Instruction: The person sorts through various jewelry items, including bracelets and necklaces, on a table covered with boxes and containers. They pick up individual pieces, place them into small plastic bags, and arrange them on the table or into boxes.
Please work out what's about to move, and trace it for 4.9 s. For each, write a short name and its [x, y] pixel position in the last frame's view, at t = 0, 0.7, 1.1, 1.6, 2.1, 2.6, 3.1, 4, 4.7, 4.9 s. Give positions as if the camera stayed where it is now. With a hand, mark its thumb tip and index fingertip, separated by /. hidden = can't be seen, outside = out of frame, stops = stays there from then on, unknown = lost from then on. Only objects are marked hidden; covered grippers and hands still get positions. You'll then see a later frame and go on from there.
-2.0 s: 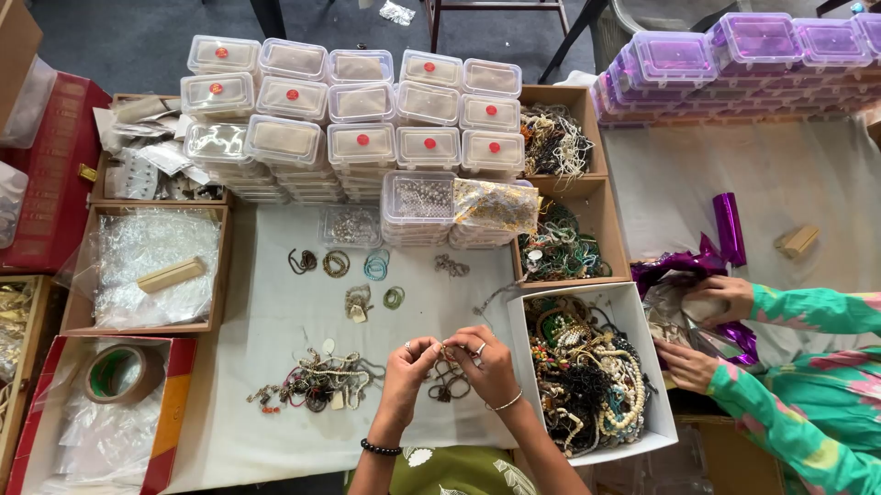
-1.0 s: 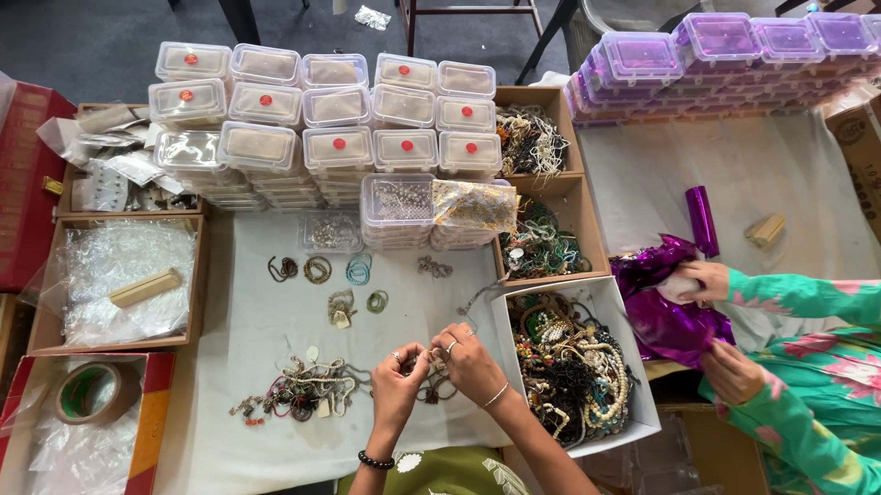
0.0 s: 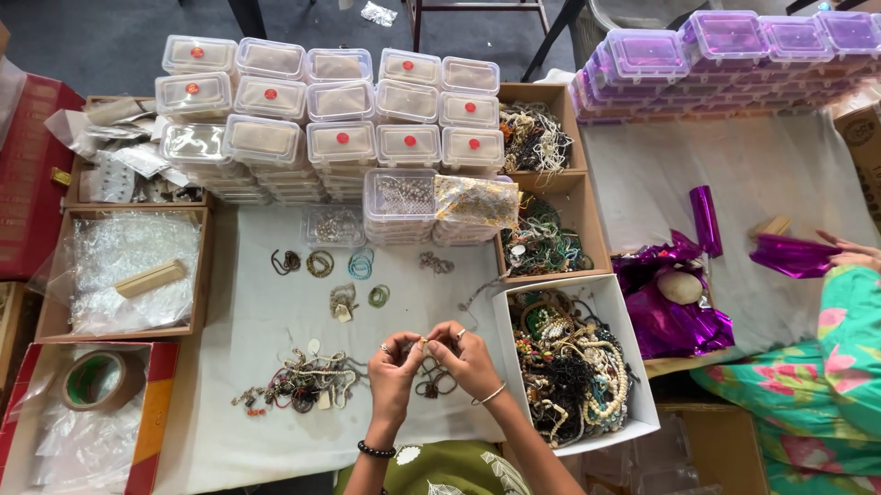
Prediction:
cream bead strand: [424, 342] [428, 343] [426, 340] [422, 346] [409, 343] [387, 331] [371, 314] hidden [396, 262] [396, 262]
left hand: [419, 343]/[419, 337] [426, 346]/[411, 343] [422, 345]/[409, 341] [427, 351]/[415, 349] [421, 352]/[408, 345] [367, 326]/[398, 311] [364, 326]/[385, 313] [385, 266]/[389, 258] [451, 364]/[448, 353] [396, 329]/[411, 340]
right hand: [432, 343]/[431, 339] [437, 333]/[437, 340] [433, 335]/[430, 346] [437, 339]/[434, 350] [429, 336]/[434, 359] [425, 356]/[426, 347] [406, 351]/[407, 323] [476, 352]/[471, 331] [442, 342]/[442, 339] [480, 318]/[478, 317]

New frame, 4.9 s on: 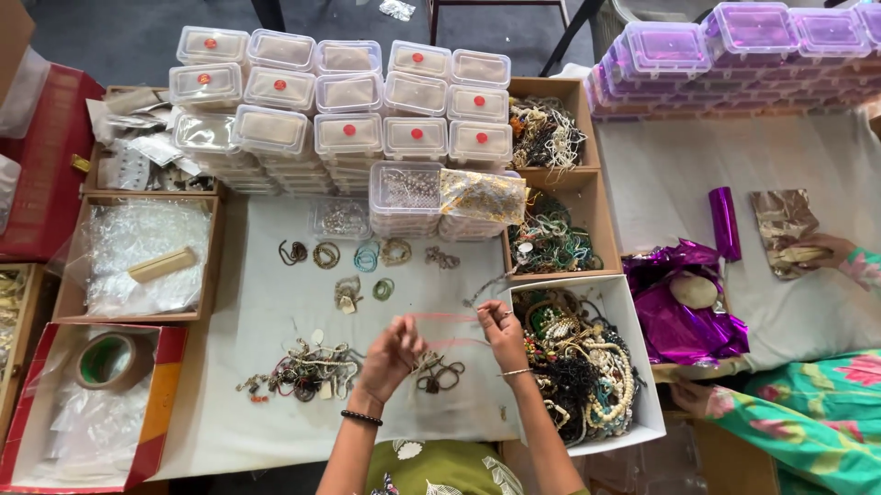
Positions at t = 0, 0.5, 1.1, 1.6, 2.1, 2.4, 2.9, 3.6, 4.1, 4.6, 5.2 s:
red bead strand: [447, 330] [432, 324] [442, 340] [424, 353] [486, 260] [470, 244] stops
grey bead strand: [483, 289] [483, 289] [483, 289] [483, 289] [479, 281] [477, 277] [476, 277] [474, 277] [490, 259] [452, 267] [409, 276]
brown necklace with square pendant: [440, 375] [440, 375] [440, 375] [440, 375] [438, 377] [422, 361] [421, 359] [419, 356] hidden hidden [415, 363]
left hand: [393, 322]/[408, 333] [388, 312]/[423, 302] [445, 344]/[449, 346] [429, 351]/[415, 345] [425, 384]/[430, 371] [408, 367]/[410, 356] [418, 363]/[418, 354] [421, 354]/[427, 355] [463, 256]/[490, 261] [435, 335]/[448, 335] [413, 364]/[412, 361]
right hand: [480, 312]/[478, 312] [462, 332]/[456, 304] [449, 336]/[440, 314] [434, 350]/[434, 333] [473, 283]/[470, 270] [461, 294]/[458, 287] [440, 297]/[438, 284] [491, 262]/[490, 257] [513, 254]/[510, 239] [444, 321]/[435, 321] [436, 323]/[428, 301]

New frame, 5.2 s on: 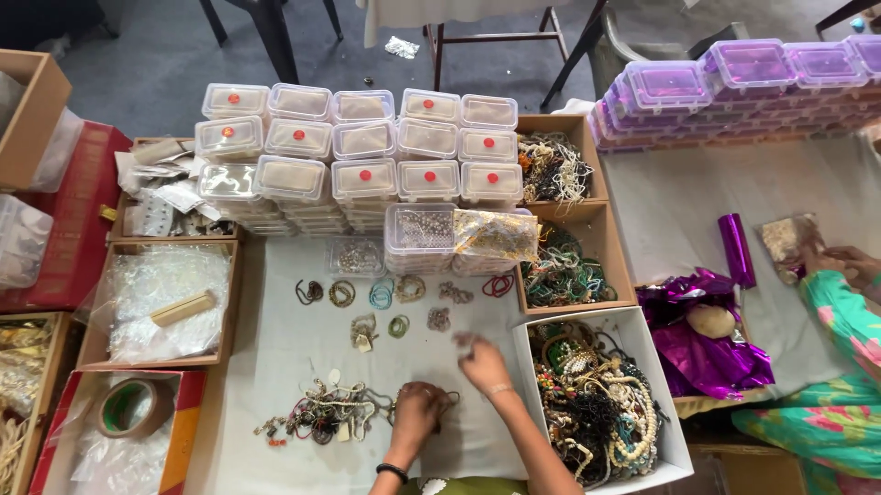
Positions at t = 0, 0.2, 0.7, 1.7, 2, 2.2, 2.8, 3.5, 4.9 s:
brown necklace with square pendant: [443, 399] [451, 384] [476, 384] [468, 360] [464, 367] [459, 374] [460, 379] [458, 377] [475, 311]
left hand: [443, 402]/[441, 398] [445, 383]/[444, 384] [456, 383]/[475, 387] [456, 369]/[466, 363] [463, 376]/[459, 348] [465, 384]/[464, 376] [467, 383]/[456, 366] [458, 380]/[450, 369] [410, 406]/[411, 386]
right hand: [465, 359]/[457, 336] [462, 401]/[451, 378] [486, 366]/[483, 354] [478, 366]/[480, 360] [474, 378]/[476, 373] [474, 378]/[473, 366] [476, 389]/[475, 383] [471, 383]/[466, 373] [464, 319]/[472, 298]

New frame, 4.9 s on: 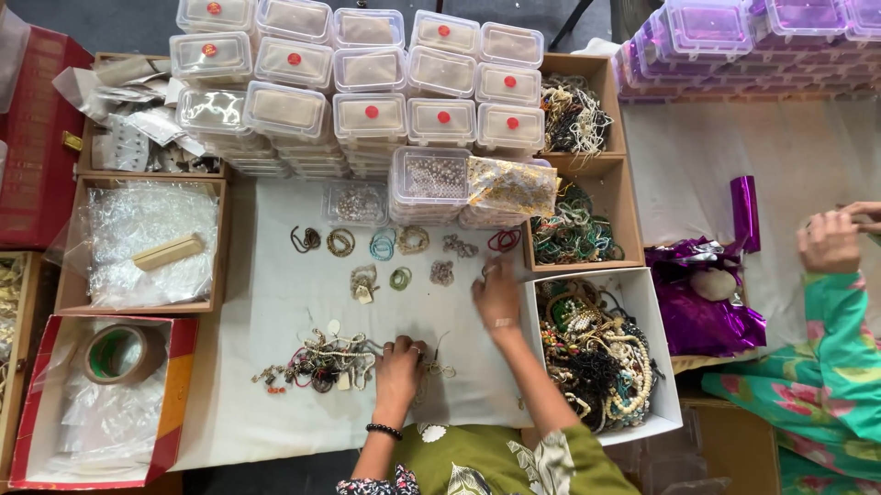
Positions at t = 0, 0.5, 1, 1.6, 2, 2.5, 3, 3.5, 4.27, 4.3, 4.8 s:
dark necklace with cream beads: [421, 363] [414, 355] [418, 357] [455, 330] [490, 306] [450, 311] [473, 330] [498, 310] [508, 307] stops
small gold chain: [443, 370] hidden hidden hidden hidden hidden hidden [448, 351] [457, 299] stops
left hand: [420, 364]/[421, 345] [409, 343]/[405, 343] [411, 341]/[415, 344] [450, 320]/[470, 335] [459, 316]/[479, 328] [441, 288]/[451, 287] [454, 347]/[448, 340] [447, 356]/[444, 351] [400, 361]/[399, 356] [400, 360]/[399, 358] [418, 337]/[418, 335]
right hand: [479, 280]/[487, 258] [423, 363]/[420, 340] [425, 354]/[421, 352] [475, 344]/[466, 346] [533, 339]/[519, 333] [472, 310]/[475, 297] [472, 316]/[468, 317] [486, 314]/[481, 304] [467, 308]/[456, 292] [467, 307]/[455, 291] [422, 351]/[419, 342]

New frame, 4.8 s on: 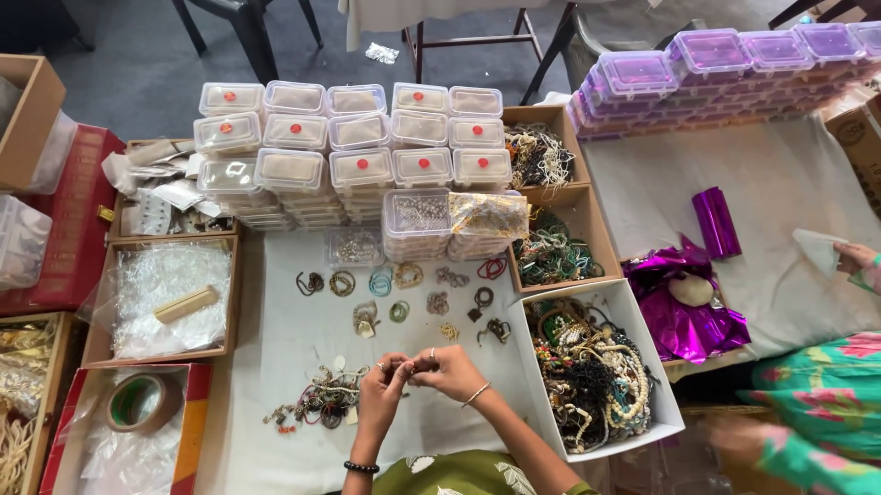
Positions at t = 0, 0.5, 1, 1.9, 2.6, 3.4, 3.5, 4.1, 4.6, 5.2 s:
red and gold link bracelet: hidden hidden hidden [399, 356] [436, 344] [436, 341] [439, 343] [439, 344] [424, 355] [406, 340]
left hand: [409, 363]/[409, 362] [344, 380]/[352, 383] [331, 419]/[329, 412] [400, 370]/[392, 338] [422, 358]/[424, 347] [399, 359]/[407, 349] [406, 366]/[419, 354] [417, 386]/[430, 356] [385, 361]/[388, 359] [365, 347]/[364, 344]
right hand: [414, 376]/[410, 368] [421, 370]/[419, 367] [421, 392]/[409, 371] [413, 342]/[412, 336] [450, 327]/[447, 326] [463, 331]/[458, 322] [463, 330]/[460, 325] [453, 313]/[454, 315] [459, 353]/[464, 350] [446, 316]/[448, 311]

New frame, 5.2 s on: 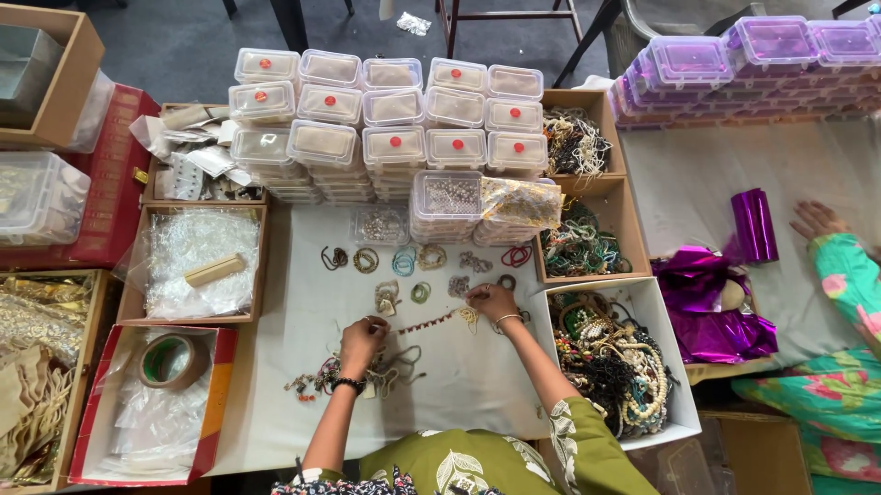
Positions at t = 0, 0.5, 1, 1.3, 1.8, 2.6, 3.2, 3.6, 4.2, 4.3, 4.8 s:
red and gold link bracelet: [427, 323] [438, 319] [460, 284] [452, 290] [426, 322] [430, 313] stops
tangled bunch of necklaces: [336, 375] [336, 375] [336, 375] [336, 375] [336, 375] [336, 375] [336, 375] [336, 375] [356, 375] [349, 374] [413, 364]
thin silver chain: hidden hidden hidden hidden hidden hidden [415, 356] [391, 368] [452, 368] [451, 361] hidden
left hand: [385, 326]/[384, 323] [376, 338]/[392, 327] [419, 355]/[425, 318] [432, 362]/[434, 326] [411, 341]/[415, 323] [405, 333]/[416, 312] [413, 354]/[410, 352] [387, 365]/[388, 361] [327, 376]/[336, 362] [309, 374]/[317, 359] [415, 375]/[406, 348]
right hand: [467, 301]/[468, 296] [490, 305]/[486, 299] [495, 247]/[491, 240] [478, 247]/[475, 238] [443, 312]/[437, 307] [442, 312]/[439, 303] [416, 373]/[409, 351] [404, 381]/[404, 374] [492, 350]/[492, 353] [504, 356]/[507, 355] [411, 412]/[419, 354]

